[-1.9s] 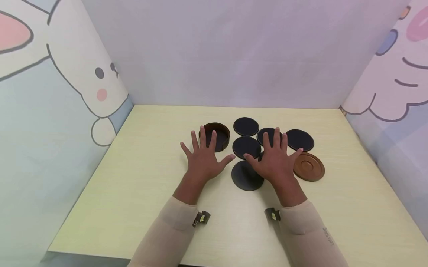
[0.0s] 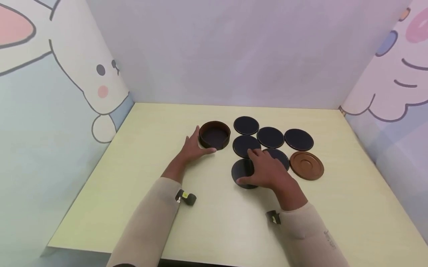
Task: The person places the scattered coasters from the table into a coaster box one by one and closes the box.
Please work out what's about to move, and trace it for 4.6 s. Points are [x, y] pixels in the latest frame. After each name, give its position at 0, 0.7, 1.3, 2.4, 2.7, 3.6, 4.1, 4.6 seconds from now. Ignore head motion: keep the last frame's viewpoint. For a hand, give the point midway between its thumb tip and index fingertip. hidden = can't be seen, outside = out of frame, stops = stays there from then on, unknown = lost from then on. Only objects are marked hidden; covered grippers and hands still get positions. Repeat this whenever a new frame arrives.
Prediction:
round black coaster: [247, 174] [246, 173] [246, 174] [246, 175] [243, 171] [238, 155] [232, 147] [223, 138]
right hand: [244, 167] [238, 176] [240, 177] [240, 177] [240, 171] [231, 155] [225, 147] [216, 136]

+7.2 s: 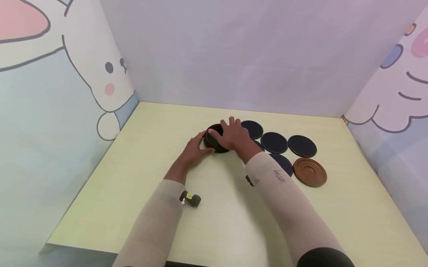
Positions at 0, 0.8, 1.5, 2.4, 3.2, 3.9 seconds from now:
right hand: [216, 126] [232, 127] [238, 138] [241, 149] stops

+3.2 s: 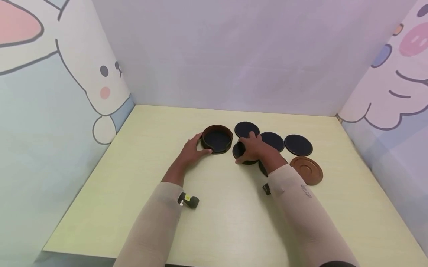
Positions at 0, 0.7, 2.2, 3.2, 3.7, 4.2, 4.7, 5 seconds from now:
round black coaster: [247, 152] [245, 152] [234, 130] [218, 131] [217, 135] stops
right hand: [238, 150] [237, 150] [225, 126] [210, 127] [209, 130] stops

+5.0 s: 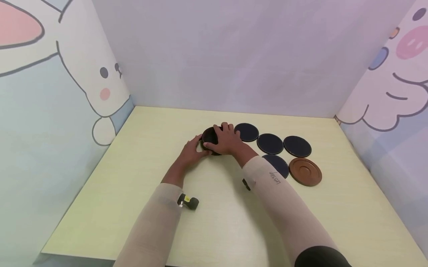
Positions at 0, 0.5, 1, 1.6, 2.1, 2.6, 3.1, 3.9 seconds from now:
right hand: [209, 134] [218, 124] [230, 120] [240, 127] [239, 130] [239, 130] [236, 131] [241, 128]

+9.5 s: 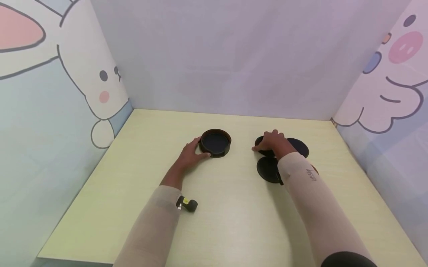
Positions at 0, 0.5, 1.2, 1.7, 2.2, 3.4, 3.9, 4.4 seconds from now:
round black coaster: [268, 146] [268, 146] [267, 146] [265, 144] [264, 142] [252, 132] [240, 128] [227, 132]
right hand: [261, 143] [262, 144] [261, 143] [259, 141] [258, 140] [246, 130] [233, 126] [220, 128]

